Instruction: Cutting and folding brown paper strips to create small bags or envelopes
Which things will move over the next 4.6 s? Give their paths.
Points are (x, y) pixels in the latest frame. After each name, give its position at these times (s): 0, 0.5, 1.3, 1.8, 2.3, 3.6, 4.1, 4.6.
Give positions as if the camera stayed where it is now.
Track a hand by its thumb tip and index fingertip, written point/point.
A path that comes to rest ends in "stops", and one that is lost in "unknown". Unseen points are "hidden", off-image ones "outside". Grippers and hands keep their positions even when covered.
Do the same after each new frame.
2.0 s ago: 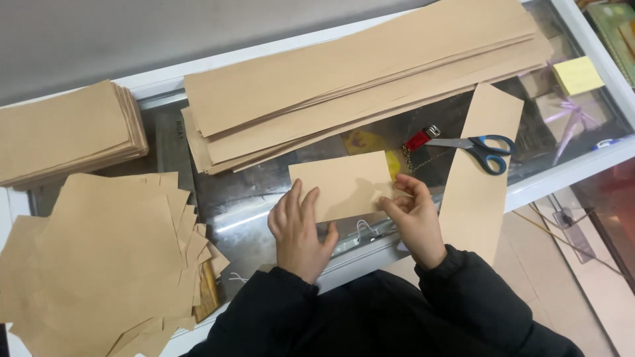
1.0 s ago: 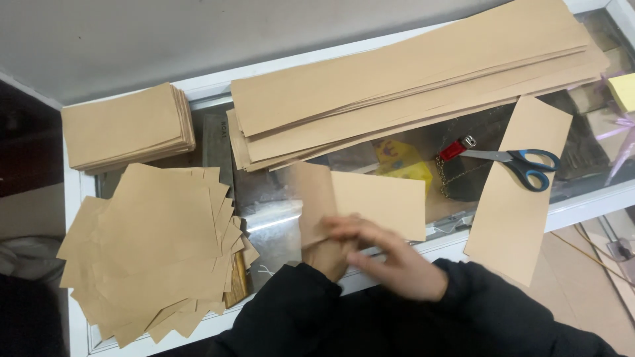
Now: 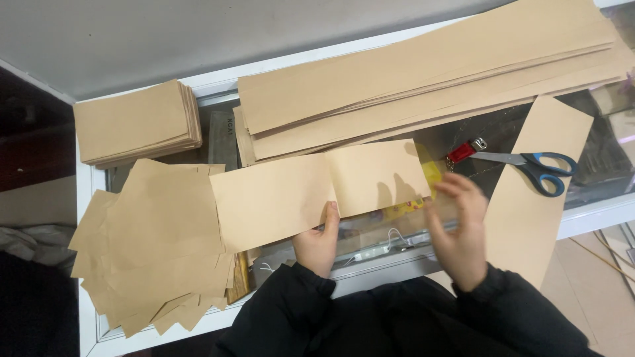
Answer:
creased brown paper piece: (322, 193) (330, 189) (342, 191) (343, 196) (325, 184) stops
black and blue scissors: (530, 166) (530, 166) (525, 156) (570, 159) (415, 259) (355, 244) stops
left hand: (333, 209)/(316, 199) (336, 206)/(334, 205) (340, 207)/(335, 199) (319, 204)/(322, 234) (310, 205)/(328, 211) (309, 217)/(327, 202) (314, 215)/(333, 201) (315, 211)/(336, 199)
right hand: (428, 204)/(435, 185) (512, 197)/(532, 180) (545, 174)/(540, 150) (599, 184)/(608, 154) (446, 278)/(406, 253) (367, 256)/(356, 258) (362, 250)/(357, 271) (363, 249)/(358, 274)

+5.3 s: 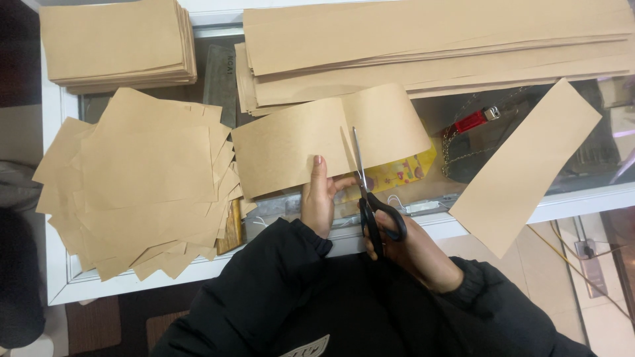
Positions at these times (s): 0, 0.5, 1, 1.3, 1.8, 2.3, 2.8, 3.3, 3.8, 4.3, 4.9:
right hand: (373, 209)/(361, 233) (369, 214)/(356, 218) (366, 218)/(355, 213) (365, 218)/(355, 209) (364, 221)/(355, 209) (364, 221)/(356, 209) (361, 225)/(355, 211) (362, 225)/(356, 212) (366, 224)/(357, 209) (369, 220)/(358, 207) (380, 210)/(364, 213)

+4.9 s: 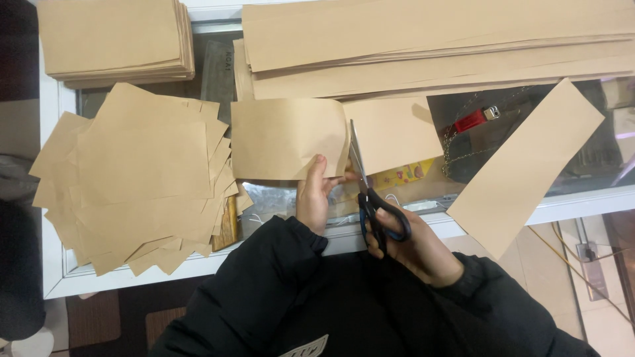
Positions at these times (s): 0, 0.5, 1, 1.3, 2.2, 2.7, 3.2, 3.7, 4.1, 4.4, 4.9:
creased brown paper piece: (332, 137) (335, 138) (334, 137) (333, 137) (334, 138) (335, 138) (328, 139) (297, 139) (348, 146) (375, 137) (387, 135)
black and blue scissors: (369, 192) (371, 182) (370, 179) (371, 178) (371, 178) (371, 178) (373, 178) (397, 167) (473, 168) (463, 172) (449, 164)
left hand: (321, 160)/(333, 150) (324, 164)/(334, 148) (322, 157)/(337, 144) (324, 157)/(335, 142) (323, 156)/(339, 142) (323, 153)/(343, 142) (323, 154)/(347, 145) (324, 155)/(343, 139) (371, 173)/(373, 185) (420, 212)/(420, 212) (371, 150)/(356, 105)
right hand: (375, 211)/(359, 213) (377, 195)/(367, 211) (378, 197)/(370, 208) (377, 197)/(370, 204) (376, 198)/(367, 203) (377, 199)/(369, 205) (380, 199)/(370, 202) (398, 191)/(391, 173) (441, 190)/(475, 168) (434, 196)/(465, 171) (427, 191)/(454, 161)

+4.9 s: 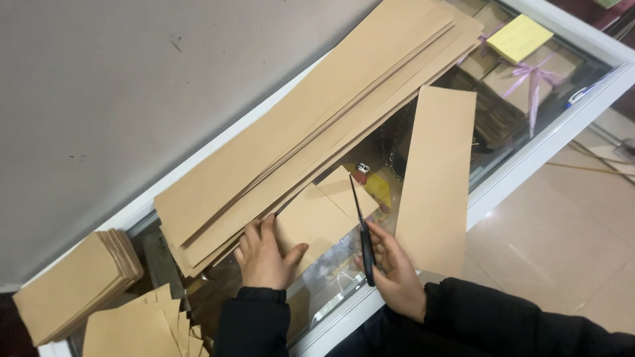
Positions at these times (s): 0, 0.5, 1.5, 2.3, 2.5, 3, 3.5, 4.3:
creased brown paper piece: (309, 226) (317, 226) (228, 244) outside outside stops
small brown paper rectangle: (344, 195) (348, 196) (242, 209) (131, 300) stops
black and blue scissors: (362, 228) (369, 225) (363, 227) (328, 249) (329, 248) (312, 241) (311, 244) hidden
brown paper strip: (438, 180) (438, 180) (438, 180) (438, 180) (438, 180) (438, 180) (443, 186) (373, 206)
left hand: (304, 246)/(271, 218) (324, 254)/(279, 212) (238, 279)/(211, 267) outside (159, 356)/(123, 356) (403, 259)/(392, 233) (433, 270)/(417, 227) (298, 297)/(298, 267)
right hand: (357, 262)/(365, 222) (361, 258)/(369, 221) (366, 256)/(366, 221) (341, 274)/(333, 249) (341, 274)/(334, 248) (367, 259)/(366, 236) (415, 244)/(423, 224) (351, 267)/(341, 250)

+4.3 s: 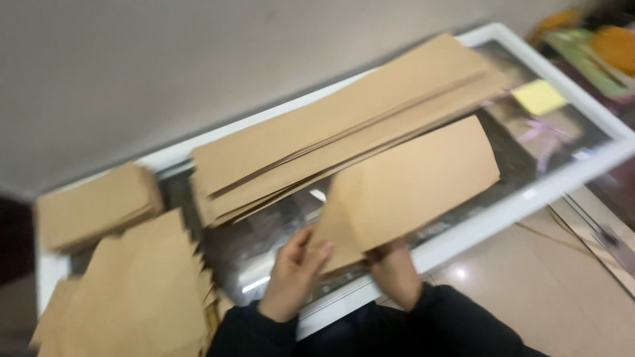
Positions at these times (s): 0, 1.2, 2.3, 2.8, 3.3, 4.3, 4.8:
brown paper strip: (402, 193) (283, 245) (304, 234) stops
left hand: (330, 247)/(329, 226) (204, 296)/(212, 274) (294, 263)/(301, 234) (311, 257)/(304, 230) (315, 254)/(307, 228) (316, 253)/(307, 228) (285, 250)/(269, 225)
right hand: (365, 250)/(359, 233) (317, 260)/(314, 234) (349, 249)/(338, 244) (358, 242)/(355, 227) (355, 244)/(354, 220) (313, 244)/(307, 221) (316, 242)/(313, 213)

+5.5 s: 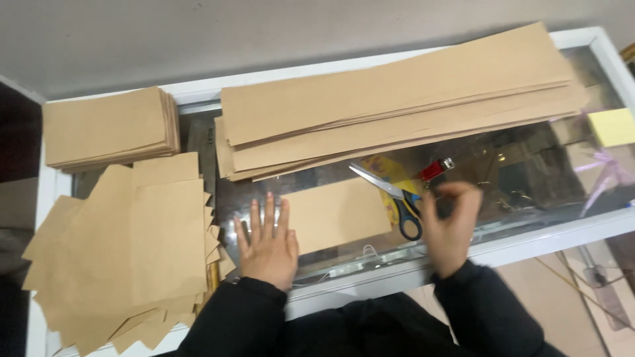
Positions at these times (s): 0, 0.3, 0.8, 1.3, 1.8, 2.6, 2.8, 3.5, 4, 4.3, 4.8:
brown paper strip: (332, 213) (361, 206) (356, 209) (344, 214) (346, 211) (353, 211) (352, 208) stops
red lighter: (436, 170) (455, 160) (321, 223) (311, 176) (322, 204) (325, 249) (325, 231) (318, 228) (309, 177) (316, 209) (317, 225)
left hand: (291, 232)/(285, 200) (323, 220)/(315, 189) (326, 238)/(311, 192) (327, 239)/(297, 185) (326, 242)/(308, 197) (326, 265)/(308, 195) (330, 265)/(308, 194) (325, 250)/(308, 194) (327, 243)/(296, 187) stops
right hand: (422, 194)/(436, 187) (439, 163)/(446, 155) (318, 230)/(317, 222) (307, 185)/(313, 177) (316, 209)/(320, 195) (322, 252)/(319, 243) (324, 236)/(319, 228) (315, 236)/(312, 227) (306, 186)/(305, 180) (313, 213)/(310, 210) (315, 232)/(313, 227)

